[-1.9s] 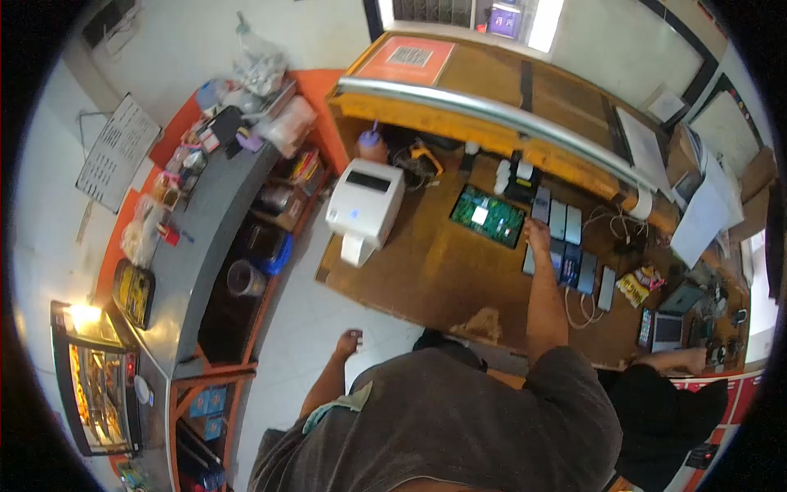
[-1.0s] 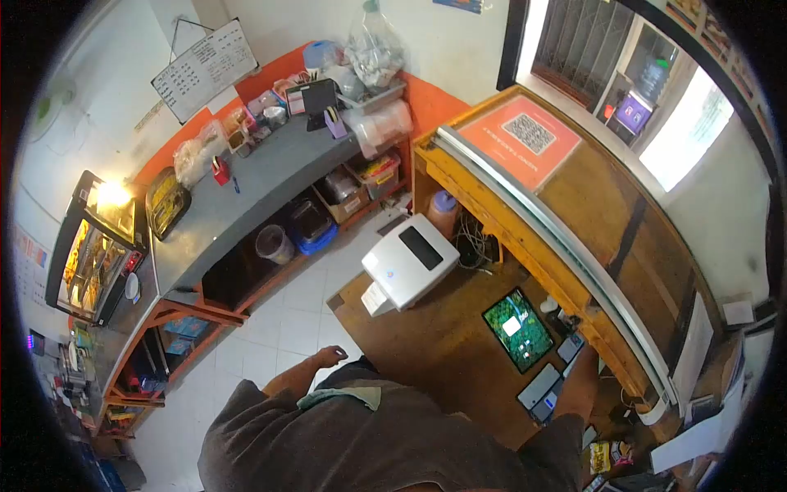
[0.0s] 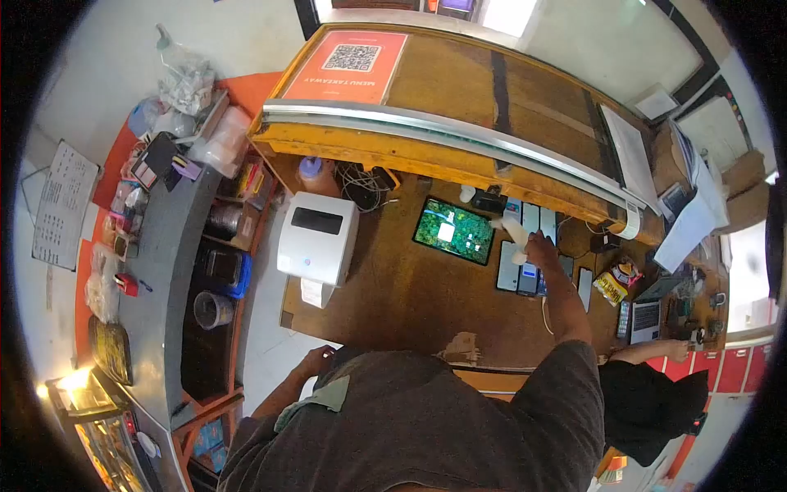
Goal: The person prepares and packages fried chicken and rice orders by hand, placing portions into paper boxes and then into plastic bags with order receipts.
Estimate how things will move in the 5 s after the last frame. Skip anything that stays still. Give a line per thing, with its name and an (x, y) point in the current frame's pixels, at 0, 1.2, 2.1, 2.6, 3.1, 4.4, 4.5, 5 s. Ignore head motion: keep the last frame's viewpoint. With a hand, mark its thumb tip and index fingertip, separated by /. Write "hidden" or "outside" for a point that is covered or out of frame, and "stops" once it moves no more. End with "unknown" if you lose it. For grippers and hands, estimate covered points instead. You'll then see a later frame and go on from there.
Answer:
white order receipt: (515, 234) (464, 190) (449, 218) (441, 213) (531, 273) (304, 353) (293, 358) (217, 432)
white receipt copy: hidden (482, 137) (469, 152) (466, 172) (474, 168) hidden hidden hidden
left hand: (336, 358)/(334, 352) (483, 199)/(490, 163) (455, 201)/(470, 190) (480, 198)/(468, 150) (484, 192)/(472, 150) (304, 462)/(297, 454) (299, 472)/(293, 465) (273, 480)/(279, 474)
right hand: (527, 252)/(530, 248) (473, 195)/(468, 196) (463, 214)/(462, 202) (458, 207)/(454, 210) (535, 274)/(536, 271) (302, 377)/(291, 365) (293, 384)/(278, 370) (292, 404)/(284, 395)

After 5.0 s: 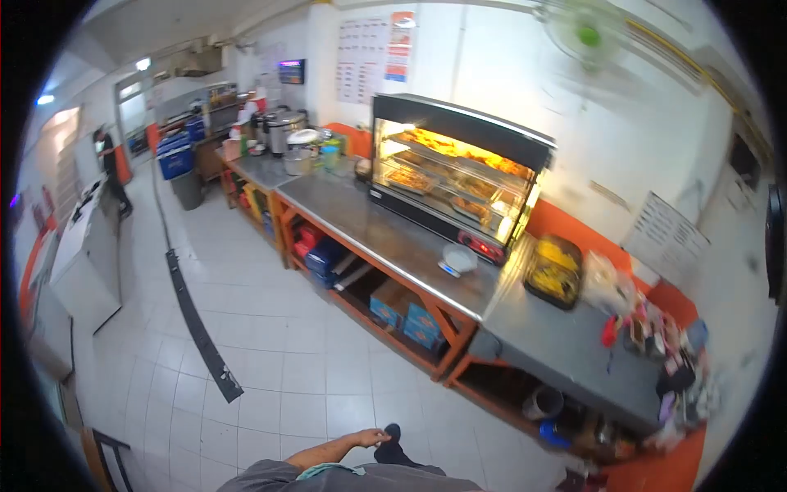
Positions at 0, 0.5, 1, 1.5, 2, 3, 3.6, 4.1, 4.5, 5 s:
white order receipt: (475, 405) (417, 283) (426, 125) (432, 121) (446, 125) hidden hidden hidden hidden hidden
left hand: (392, 438)/(387, 437) (305, 388)/(302, 393) (276, 350)/(275, 358) (321, 266)/(319, 271) (276, 285)/(275, 294) (205, 239)/(205, 247) (187, 224)/(187, 226) (194, 167)/(194, 171) (178, 192)/(178, 197) (198, 160)/(200, 161)
right hand: outside/(477, 487) (417, 270)/(415, 272) (420, 119)/(420, 111) (425, 109)/(432, 106) (335, 181)/(335, 177) (222, 165)/(221, 164) (209, 155)/(210, 154) (201, 145)/(202, 144) (197, 137)/(199, 137) (218, 132)/(222, 132)

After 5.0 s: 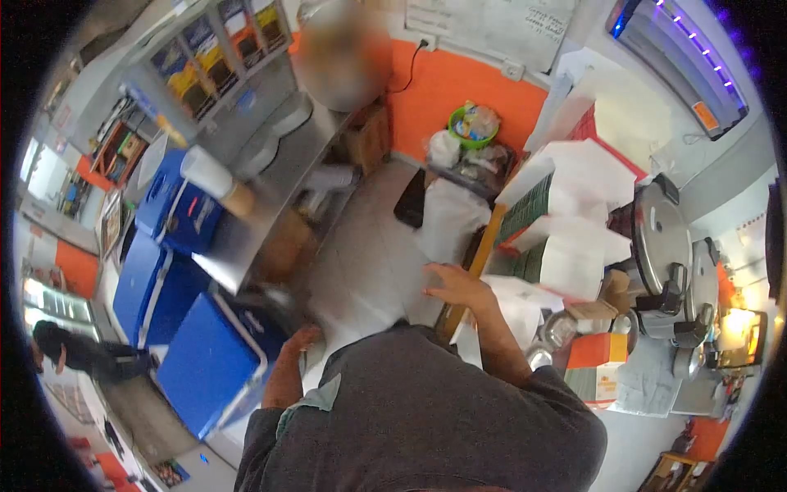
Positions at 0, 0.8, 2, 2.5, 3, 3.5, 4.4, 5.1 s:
navy paper takeaway box: hidden (584, 84) (574, 25) (675, 226) (374, 402) outside outside (661, 429)
navy paper takeaway box: hidden hidden (607, 54) (719, 359) (391, 451) outside outside (659, 453)
left hand: (321, 340)/(321, 328) (477, 156)/(484, 152) (561, 52)/outside (579, 104)/(575, 71) (346, 415)/(432, 433) outside outside (677, 432)/(682, 422)
right hand: (429, 293)/(431, 269) (576, 97)/(585, 100) (570, 15)/(579, 18) (579, 248)/(614, 279) (369, 452)/(373, 451) outside outside (668, 448)/(669, 447)

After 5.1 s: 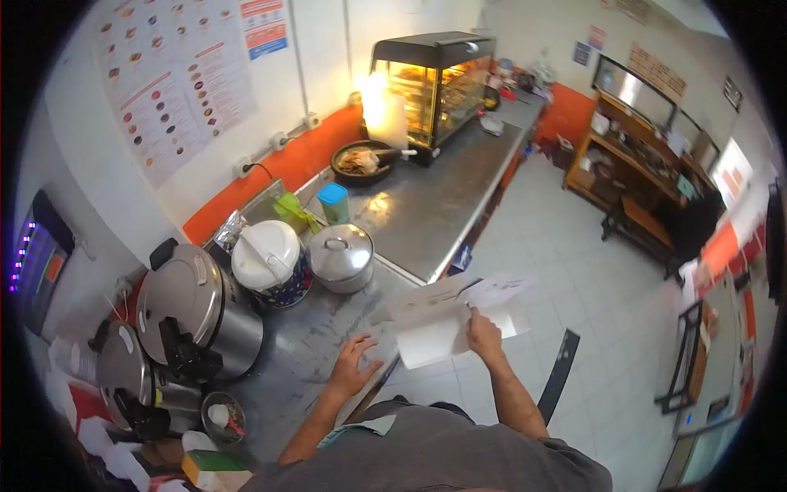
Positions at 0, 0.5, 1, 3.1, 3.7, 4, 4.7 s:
navy paper takeaway box: (427, 330) (412, 249) (400, 218) stops
navy paper takeaway box: (489, 314) (443, 216) (429, 189) stops
large steel rice cooker lid: (180, 301) (180, 301) (180, 301) (143, 226) (147, 257) (179, 302) (179, 302)
wrapped white rice ball: hidden hidden hidden (235, 343) (187, 313) (350, 325) (414, 224)
wrapped white rice ball: hidden hidden hidden (202, 317) (172, 268) (344, 270) (473, 181)
left hand: (387, 364)/(378, 341) (387, 280)/(376, 274) (209, 345)/(185, 344) (89, 176)/(91, 172) (91, 236)/(88, 232) (171, 364)/(158, 367) (405, 216)/(402, 219)
right hand: (470, 321)/(474, 312) (434, 226)/(431, 220) (412, 190)/(415, 175) (227, 336)/(236, 327) (195, 282)/(188, 289) (361, 285)/(343, 301) (461, 198)/(464, 194)

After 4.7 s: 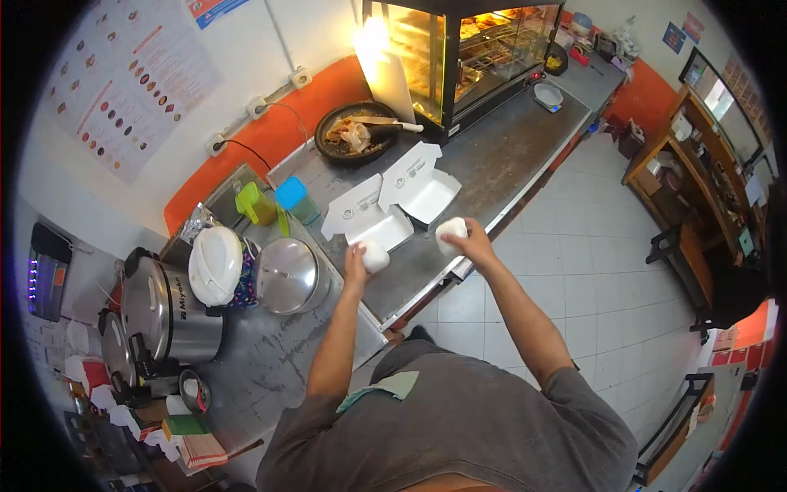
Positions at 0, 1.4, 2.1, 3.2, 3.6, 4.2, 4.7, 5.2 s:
navy paper takeaway box: (425, 191) (521, 119) (504, 103) stops
wrapped white rice ball: (374, 256) (487, 127) (487, 127) hidden hidden hidden hidden hidden
wrapped white rice ball: (451, 235) hidden (519, 92) hidden hidden hidden hidden hidden
crumpled used plastic glove: (355, 138) (359, 137) (386, 140) hidden hidden hidden hidden hidden
left hand: (361, 246)/(363, 243) (357, 126)/(350, 123) (406, 153)/(393, 151) (344, 442)/(334, 436) outside/(285, 491) (153, 450)/(150, 447) (133, 386)/(130, 382) (122, 389)/(122, 389)
right hand: (444, 235)/(457, 221) (508, 135)/(506, 126) (397, 116)/(395, 114) (252, 312)/(253, 311) (193, 427)/(192, 425) (171, 432)/(172, 430) (194, 407)/(195, 405) (192, 413)/(194, 410)

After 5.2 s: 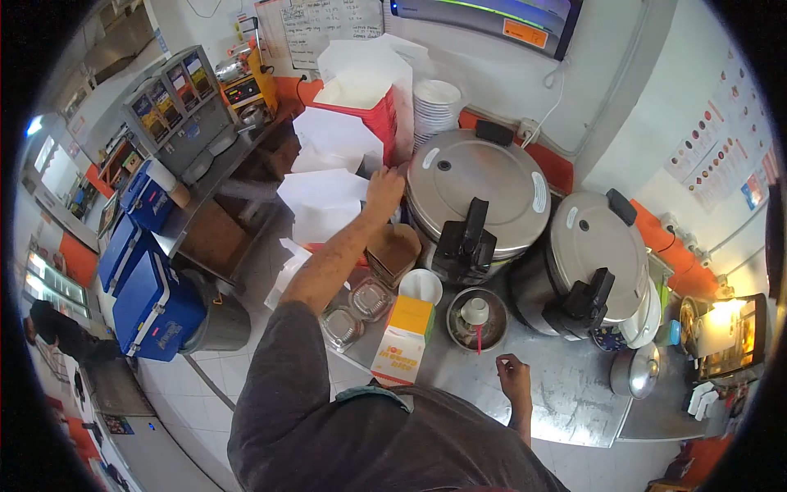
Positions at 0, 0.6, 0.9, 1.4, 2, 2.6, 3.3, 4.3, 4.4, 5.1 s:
clear plastic glove: hidden (409, 242) (381, 287) (349, 295) (343, 315) (314, 331) (276, 306) (543, 450) (558, 459) outside
clear plastic glove: hidden hidden hidden (397, 271) (372, 264) (359, 291) (394, 227) hidden hidden hidden
left hand: (396, 187)/(393, 186) (388, 236)/(391, 219) (358, 300)/(359, 282) (319, 308)/(327, 298) (319, 316)/(329, 308) (294, 344)/(300, 343) (287, 312)/(291, 300) outside outside outside
right hand: (499, 362)/(500, 360) (423, 269)/(442, 248) (392, 279)/(393, 262) (391, 287)/(398, 259) (367, 270)/(373, 245) (365, 290)/(366, 279) (401, 237)/(405, 239) (562, 461)/(563, 458) (567, 472)/(568, 468) outside

